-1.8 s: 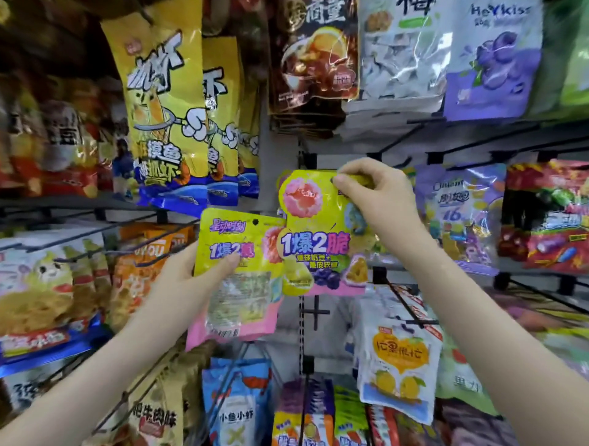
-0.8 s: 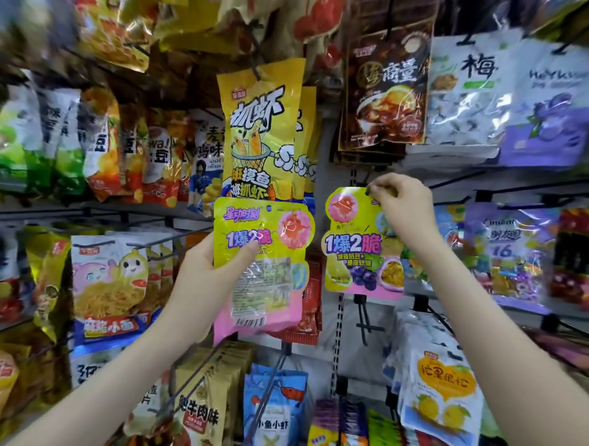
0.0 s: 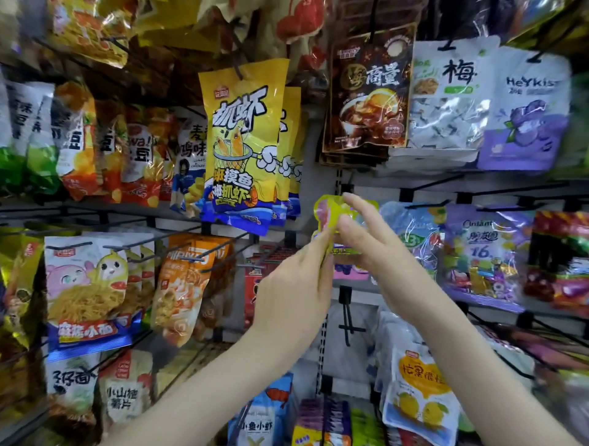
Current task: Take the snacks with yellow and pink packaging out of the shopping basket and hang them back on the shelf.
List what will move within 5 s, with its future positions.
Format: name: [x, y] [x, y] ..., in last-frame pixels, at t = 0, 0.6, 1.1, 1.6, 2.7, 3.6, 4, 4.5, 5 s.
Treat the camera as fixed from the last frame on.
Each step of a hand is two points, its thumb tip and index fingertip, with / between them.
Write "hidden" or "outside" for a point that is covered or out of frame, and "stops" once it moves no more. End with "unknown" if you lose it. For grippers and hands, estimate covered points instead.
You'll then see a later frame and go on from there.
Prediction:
yellow and pink candy pouch: [341, 230] [352, 240] [342, 243] [346, 243] [346, 231] stops
left hand: [329, 262]/[326, 233] [352, 236]/[343, 193] [336, 235]/[320, 193] [344, 238]/[329, 195] [345, 325]/[344, 294] outside outside outside outside
right hand: [336, 222]/[334, 192] [356, 191]/[362, 188] [352, 193]/[347, 190] [354, 190]/[350, 191] [391, 317]/[386, 293] outside outside outside outside

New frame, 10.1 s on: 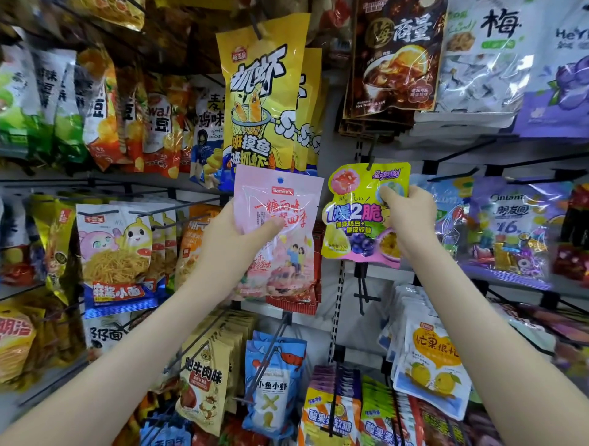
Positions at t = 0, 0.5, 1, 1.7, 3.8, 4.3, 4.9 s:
pale pink candy bag: [274, 232] [292, 246] [361, 287] [360, 360] [361, 309] stops
left hand: [283, 218]/[272, 194] [295, 231]/[290, 211] [368, 274]/[370, 254] [352, 319]/[358, 324] [349, 359]/[351, 323] outside outside
right hand: [383, 191]/[386, 200] [380, 190]/[406, 177] [375, 239]/[377, 240] [365, 314]/[369, 322] [359, 382]/[355, 344] outside outside

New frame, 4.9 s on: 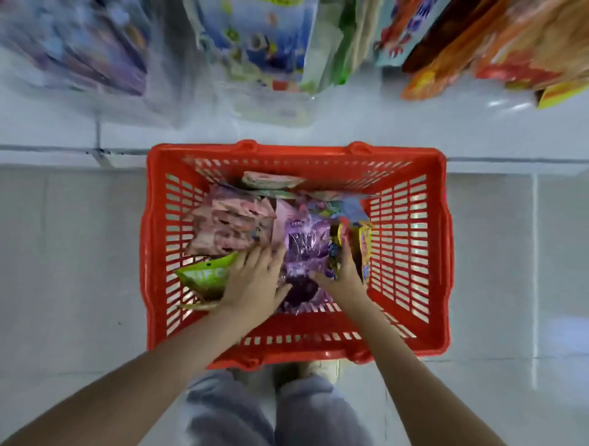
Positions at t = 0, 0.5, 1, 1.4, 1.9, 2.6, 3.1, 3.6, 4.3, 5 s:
yellow and pink candy pouch: [363, 250] [363, 250] [369, 242] [324, 176] hidden hidden hidden hidden hidden hidden
yellow and pink candy pouch: hidden hidden [363, 243] [227, 94] hidden hidden hidden hidden hidden hidden
left hand: [289, 278]/[281, 239] [270, 277]/[280, 235] [279, 262]/[287, 238] unknown
right hand: [310, 273]/[336, 240] [339, 262]/[357, 236] [372, 252]/[377, 245] [223, 411]/[319, 158] unknown

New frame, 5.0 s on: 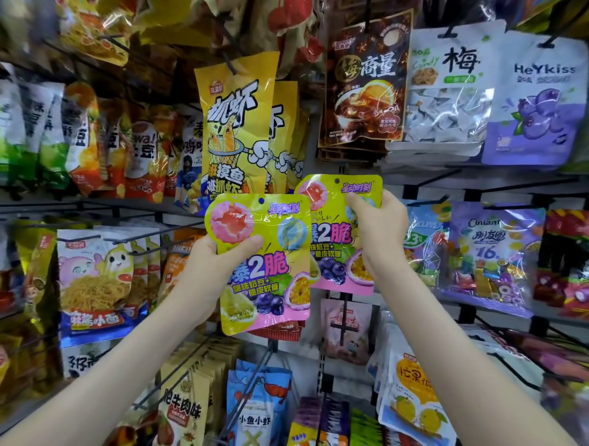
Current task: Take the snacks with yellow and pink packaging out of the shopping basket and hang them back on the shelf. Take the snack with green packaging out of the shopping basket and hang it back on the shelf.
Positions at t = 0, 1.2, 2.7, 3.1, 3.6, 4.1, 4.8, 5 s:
yellow and pink candy pouch: [341, 235] [347, 251] [358, 240] hidden hidden hidden hidden hidden
yellow and pink candy pouch: [262, 262] [266, 262] [286, 265] [338, 262] [345, 235] [343, 235] hidden hidden
left hand: [263, 240]/[264, 234] [268, 239]/[263, 234] [291, 241]/[291, 236] [330, 235]/[294, 203] [339, 227]/[320, 187] [344, 253]/[337, 212] outside outside
right hand: [348, 193]/[354, 204] [352, 207]/[367, 219] [352, 202]/[369, 186] [351, 228]/[342, 209] [361, 199]/[352, 176] [349, 224]/[352, 196] outside outside

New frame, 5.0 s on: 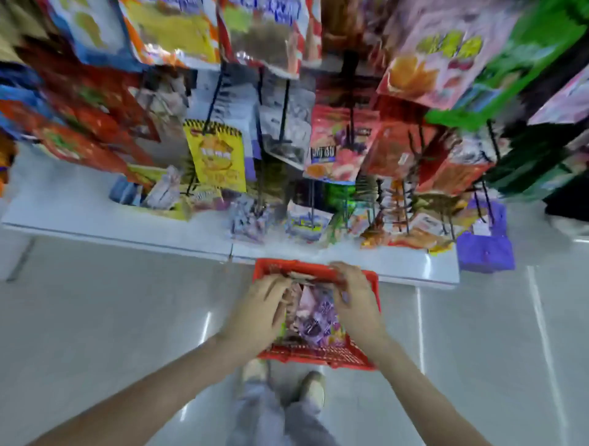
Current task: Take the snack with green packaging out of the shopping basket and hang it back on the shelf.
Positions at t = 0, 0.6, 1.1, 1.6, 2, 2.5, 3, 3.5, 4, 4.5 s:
green SIFOR guava pouch: [255, 343] [272, 325] [285, 290] hidden hidden hidden hidden hidden hidden hidden
green SIFOR guava pouch: hidden [270, 331] [276, 284] [276, 108] hidden hidden hidden hidden hidden hidden
left hand: [279, 310]/[287, 285] [258, 330]/[259, 320] [276, 294]/[278, 280] [289, 162]/[273, 155] unknown
right hand: [334, 290]/[329, 266] [272, 332]/[274, 320] [293, 280]/[293, 273] unknown

